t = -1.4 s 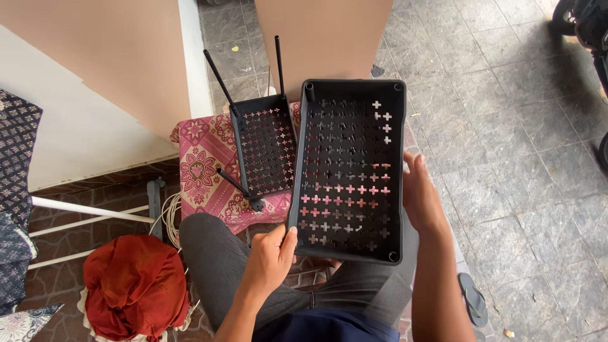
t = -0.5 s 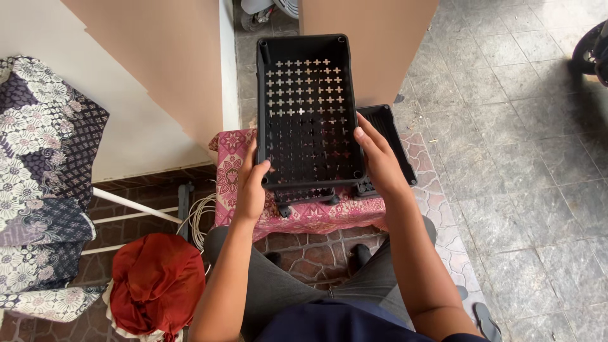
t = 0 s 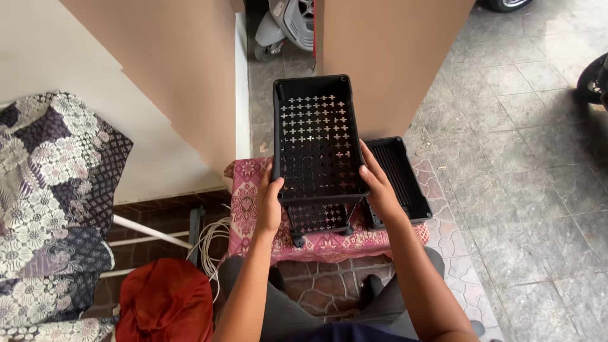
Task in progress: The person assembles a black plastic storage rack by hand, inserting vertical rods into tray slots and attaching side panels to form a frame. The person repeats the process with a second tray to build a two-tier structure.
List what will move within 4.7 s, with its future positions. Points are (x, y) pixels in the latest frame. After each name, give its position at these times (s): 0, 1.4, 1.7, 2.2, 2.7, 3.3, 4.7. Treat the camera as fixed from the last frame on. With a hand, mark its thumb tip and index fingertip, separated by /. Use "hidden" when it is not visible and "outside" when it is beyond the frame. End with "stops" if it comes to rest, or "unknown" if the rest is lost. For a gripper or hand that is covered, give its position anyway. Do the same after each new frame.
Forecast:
black perforated plastic tray: (318, 141) (319, 146) (318, 144) (316, 145) (316, 144) (317, 142) (371, 145)
black wheeled tray with four rods: (318, 215) (318, 215) (318, 215) (318, 215) (313, 215) (318, 215) (279, 193)
left hand: (279, 178)/(275, 156) (281, 182)/(278, 162) (275, 183)/(276, 164) (264, 190)/(276, 169) (271, 197)/(293, 203) (292, 224)/(295, 218) (281, 220)/(279, 203)
right hand: (362, 166)/(359, 141) (354, 188)/(362, 152) (351, 189)/(365, 151) (347, 193)/(356, 160) (347, 191)/(356, 159) (330, 206)/(329, 190) (394, 194)/(398, 188)

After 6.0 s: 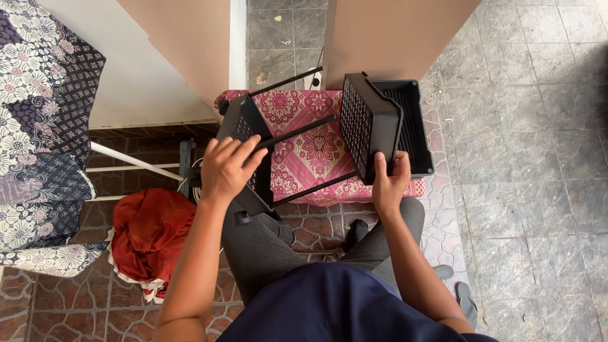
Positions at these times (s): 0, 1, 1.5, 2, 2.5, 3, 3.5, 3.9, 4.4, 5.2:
black perforated plastic tray: (369, 125) (373, 127) (362, 104) (359, 105) (358, 137) (360, 144) (365, 143) (364, 135) (359, 131) (371, 125)
black wheeled tray with four rods: (247, 157) (249, 140) (253, 128) (246, 114) (241, 138) (241, 150) (238, 151) (240, 145) (246, 150) (247, 120)
left hand: (266, 151)/(256, 139) (278, 96)/(269, 94) (286, 81)/(284, 66) (323, 93)/(326, 67) (324, 106)/(333, 91) (329, 120)/(334, 105) (327, 116)/(332, 102) (326, 108)/(327, 91) (337, 133)/(328, 118) (334, 156)/(329, 148)
right hand: (380, 153)/(385, 159) (393, 129)/(387, 125) (383, 100)/(378, 97) (379, 102)/(380, 89) (382, 141)/(381, 131) (379, 144)/(385, 129) (387, 144)/(394, 129) (385, 139)/(391, 124) (379, 133)/(383, 119) (398, 128)/(402, 114)

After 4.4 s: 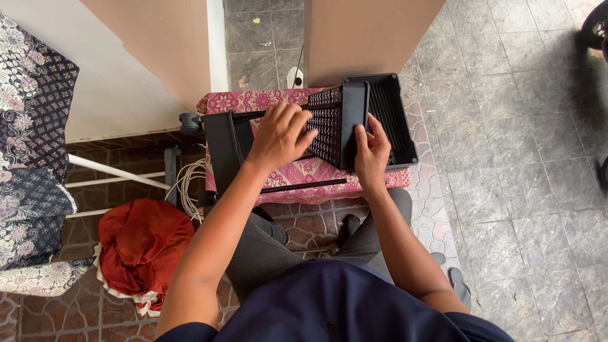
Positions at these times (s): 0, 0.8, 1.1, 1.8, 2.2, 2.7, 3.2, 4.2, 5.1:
black perforated plastic tray: (340, 125) (352, 119) (347, 115) (344, 108) (340, 107) (343, 109) (338, 109) (341, 108) (344, 136)
black wheeled tray with four rods: (226, 152) (224, 121) (228, 122) (228, 121) (226, 121) (227, 122) (224, 121) (226, 117) (223, 135)
left hand: (318, 129)/(308, 114) (317, 152)/(312, 145) (319, 153)/(318, 145) (320, 153)/(317, 149) (318, 155)/(315, 151) (320, 154)/(317, 149) (316, 149)/(309, 133) (230, 118)/(198, 117) (311, 102)/(301, 98)
right hand: (359, 126)/(363, 112) (378, 120)/(380, 106) (370, 114)/(372, 100) (359, 107)/(361, 93) (353, 108)/(358, 92) (351, 108)/(357, 93) (345, 111)/(353, 92) (348, 110)/(354, 92) (356, 142)/(363, 125)

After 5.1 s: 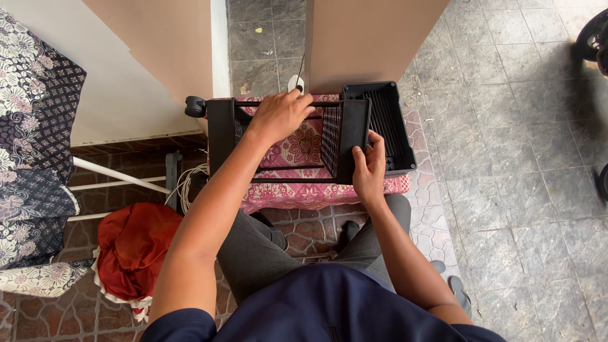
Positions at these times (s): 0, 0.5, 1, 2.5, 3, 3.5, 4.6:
black wheeled tray with four rods: (226, 138) (224, 140) (225, 152) (231, 162) (232, 162) (247, 162) (246, 163)
left hand: (313, 107)/(304, 103) (314, 110)/(305, 104) (316, 120)/(307, 115) (235, 130)/(227, 121) (229, 130)/(226, 125) (240, 154)/(230, 142) (251, 168)/(224, 150)
right hand: (357, 147)/(364, 130) (356, 147)/(364, 131) (357, 130)/(358, 132) (347, 123)/(343, 124) (343, 125)/(340, 125) (359, 129)/(355, 137) (369, 163)/(366, 154)

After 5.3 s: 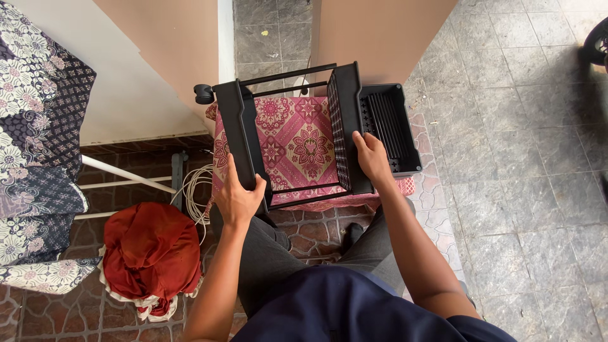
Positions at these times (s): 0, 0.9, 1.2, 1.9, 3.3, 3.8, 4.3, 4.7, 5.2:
black perforated plastic tray: (350, 128) (350, 126) (350, 132) (351, 137) (352, 153) stops
black wheeled tray with four rods: (243, 143) (242, 132) (237, 138) (241, 142) (237, 157) (236, 160) (236, 162) stops
left hand: (256, 175)/(227, 153) (266, 171)/(228, 162) (294, 135)/(266, 111) (331, 140)/(333, 126) (329, 108)/(335, 93) (328, 109)/(335, 102) (329, 113)/(330, 109) (318, 114)/(315, 115) (324, 114)/(320, 102)
right hand: (356, 133)/(364, 150) (352, 150)/(359, 165) (351, 159)/(351, 167) (366, 122)/(357, 127) (362, 134)/(369, 131) (366, 140)/(371, 135) (361, 139)/(368, 133) (356, 129)/(355, 131) (356, 129)/(358, 128)

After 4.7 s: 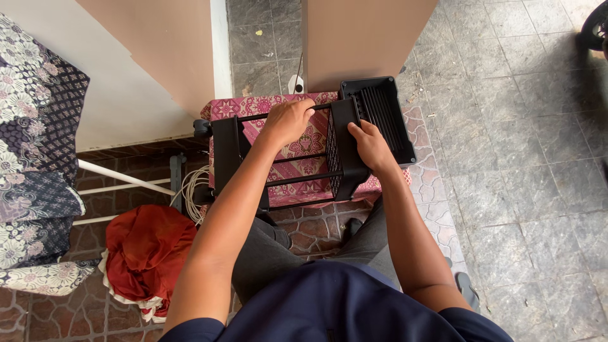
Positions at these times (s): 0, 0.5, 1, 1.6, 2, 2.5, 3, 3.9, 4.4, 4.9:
black perforated plastic tray: (347, 149) (345, 150) (342, 136) (334, 128) (303, 111) (280, 83) (277, 103) (268, 99) (266, 100) (280, 96)
black wheeled tray with four rods: (230, 161) (228, 163) (234, 167) (231, 169) (205, 167) (249, 151) (283, 155) (275, 159) (270, 159) (289, 171)
left hand: (311, 110)/(309, 111) (317, 110)/(313, 97) (315, 179)/(303, 176) (336, 172)/(318, 172) (300, 144)/(289, 151) (211, 123)/(218, 138) (200, 141)/(218, 135) (204, 113)/(167, 114) (282, 143)/(235, 133) (239, 120)/(236, 101)
right hand: (350, 124)/(349, 126) (351, 124)/(353, 123) (358, 129)/(358, 121) (346, 134)/(346, 123) (336, 162)/(336, 141) (337, 143)/(352, 125) (331, 143)/(344, 114) (335, 152)/(355, 123) (349, 101)/(346, 84) (322, 159)/(335, 138)

